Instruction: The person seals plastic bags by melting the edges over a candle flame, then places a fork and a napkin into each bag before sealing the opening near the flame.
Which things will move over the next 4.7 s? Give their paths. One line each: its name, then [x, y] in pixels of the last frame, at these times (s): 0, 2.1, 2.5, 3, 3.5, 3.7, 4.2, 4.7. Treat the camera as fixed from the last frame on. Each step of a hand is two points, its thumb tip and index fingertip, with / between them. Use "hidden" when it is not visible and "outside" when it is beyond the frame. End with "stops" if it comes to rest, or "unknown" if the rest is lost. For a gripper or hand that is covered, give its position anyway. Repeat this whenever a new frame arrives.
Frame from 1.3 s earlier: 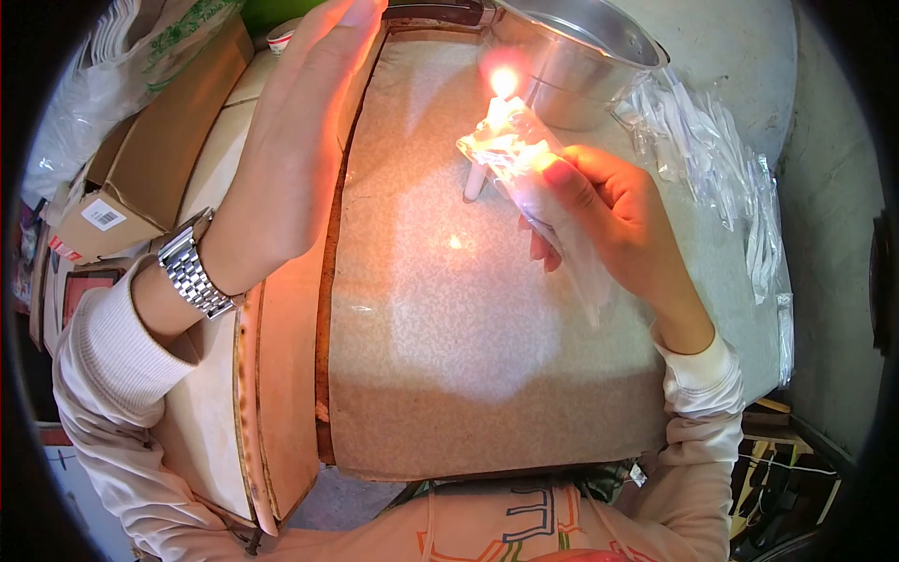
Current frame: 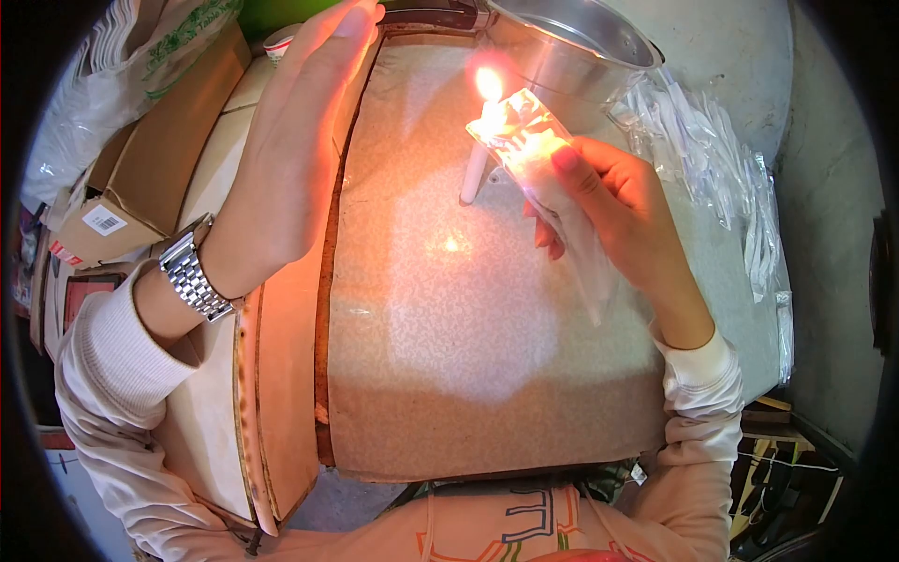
clear plastic bag with fork and napkin: [551, 194] [575, 181] [556, 201] [538, 217] [543, 205] [543, 206] [548, 200] [572, 204]
right hand: [568, 148]/[530, 182] [591, 132]/[553, 164] [569, 163]/[538, 202] [551, 178]/[523, 212] [551, 160]/[518, 195] [553, 157]/[520, 201] [561, 155]/[523, 190] [598, 206]/[563, 222]

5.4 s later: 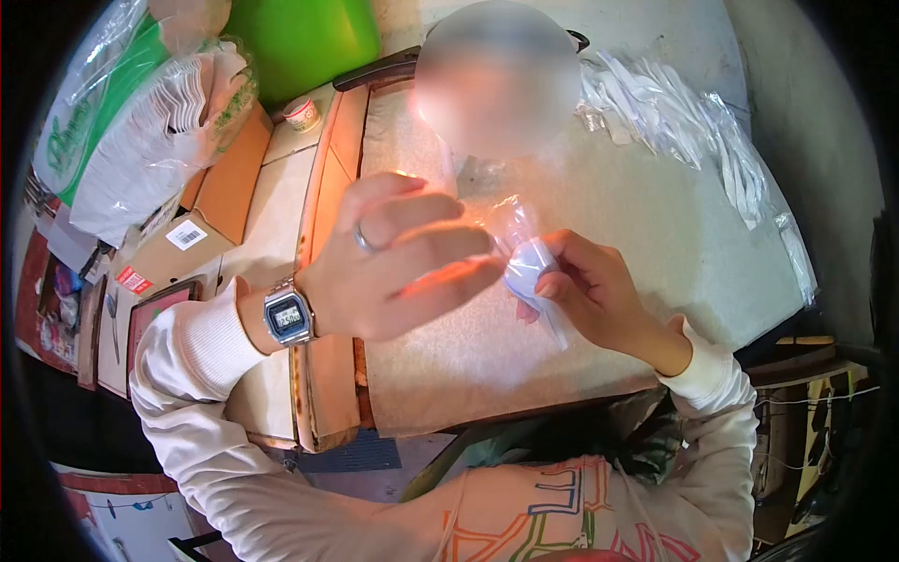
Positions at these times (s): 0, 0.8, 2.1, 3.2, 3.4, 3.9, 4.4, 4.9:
clear plastic bag with fork and napkin: [531, 267] [527, 264] [540, 264] [522, 286] [518, 289] [527, 281] [542, 291] [547, 284]
left hand: [461, 269]/[488, 266] [457, 204]/[460, 183] [485, 320]/[522, 277] [487, 247]/[486, 229] [484, 247]/[482, 232] [489, 257]/[479, 249] [497, 271]/[486, 253] [491, 259]/[490, 252]
right hand: [532, 286]/[522, 266] [540, 274]/[529, 270] [538, 277]/[520, 256] [530, 296]/[510, 277] [526, 301]/[506, 282] [539, 289]/[517, 272] [535, 241]/[526, 220] [538, 228]/[530, 210]

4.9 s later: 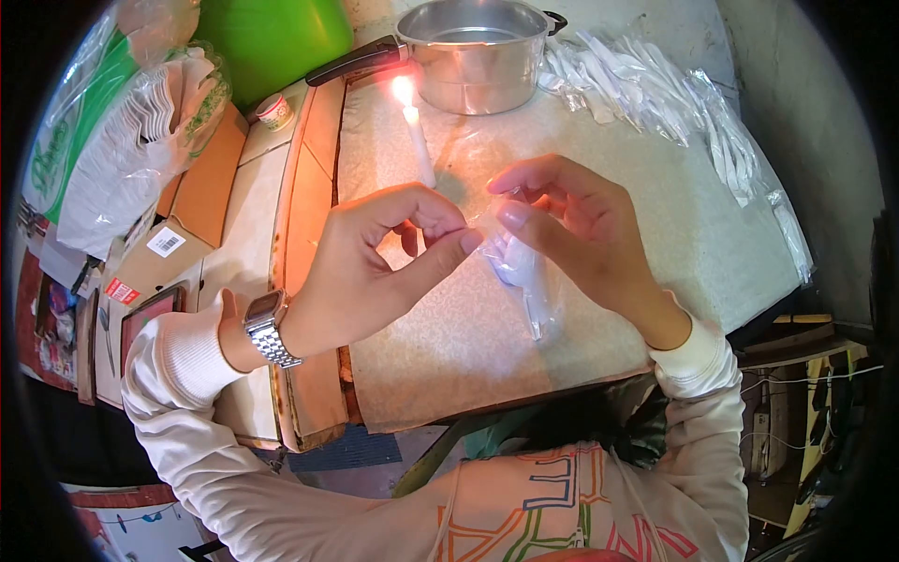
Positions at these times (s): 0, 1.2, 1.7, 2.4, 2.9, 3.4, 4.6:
clear plastic bag with fork and napkin: [521, 268] [498, 255] [492, 262] [479, 138] [471, 139] [466, 140] [458, 147]
left hand: [461, 246]/[459, 238] [438, 197]/[445, 185] [446, 215]/[448, 208] [440, 287]/[433, 267] [438, 277]/[434, 260] unknown
right hand: [508, 210]/[499, 191] [507, 272]/[489, 270] [505, 277]/[484, 268] [484, 127]/[483, 155] [464, 109]/[464, 145] [453, 107]/[456, 146] [446, 112]/[453, 154]

